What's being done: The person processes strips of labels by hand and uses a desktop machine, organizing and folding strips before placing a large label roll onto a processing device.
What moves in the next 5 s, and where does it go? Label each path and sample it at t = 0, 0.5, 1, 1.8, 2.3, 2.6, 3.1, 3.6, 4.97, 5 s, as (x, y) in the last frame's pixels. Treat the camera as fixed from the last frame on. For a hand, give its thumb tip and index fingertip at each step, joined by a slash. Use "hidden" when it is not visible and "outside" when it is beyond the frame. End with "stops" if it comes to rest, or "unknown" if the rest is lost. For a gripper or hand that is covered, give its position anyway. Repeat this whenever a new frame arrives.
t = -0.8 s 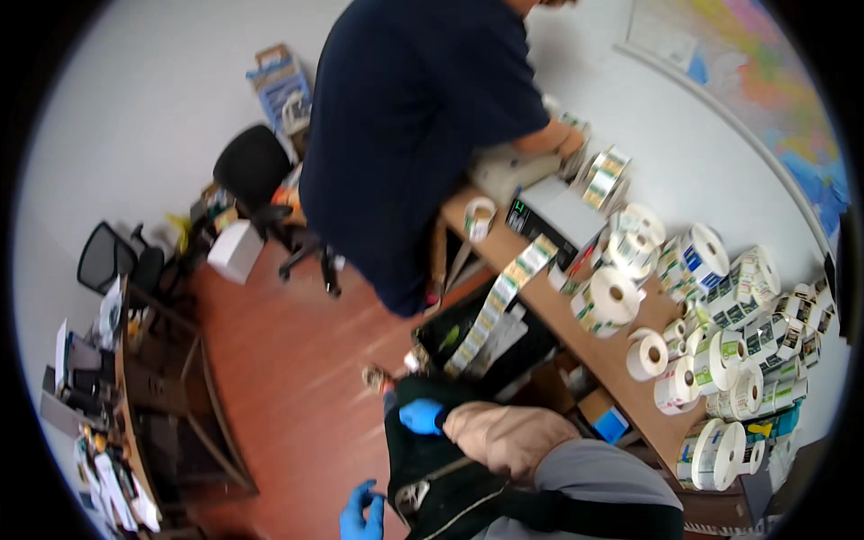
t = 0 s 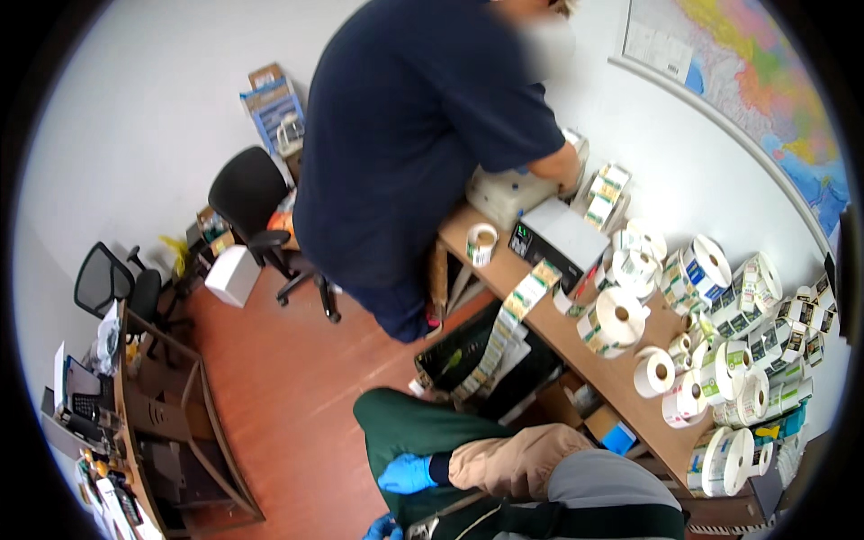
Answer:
small roll of green and white labels: (482, 244) (482, 244) (482, 244) (385, 312) (323, 516) (329, 518) (320, 528) (322, 537) (326, 519) (325, 518)
left hand: (397, 530)/(393, 519) (394, 520)/(384, 506) (393, 533)/(383, 519) (381, 511)/(374, 498) (359, 508)/(329, 498) (338, 503)/(338, 498) (321, 510)/(329, 509) (318, 507)/(323, 507) (351, 510)/(327, 491) (349, 510)/(326, 491)
right hand: (391, 489)/(394, 487) (390, 491)/(394, 485) (369, 436)/(366, 433) (413, 315)/(410, 318) (362, 484)/(356, 493) (379, 510)/(365, 498) (383, 521)/(374, 508) (384, 517)/(380, 509) (377, 502)/(372, 502) (379, 503)/(374, 503)

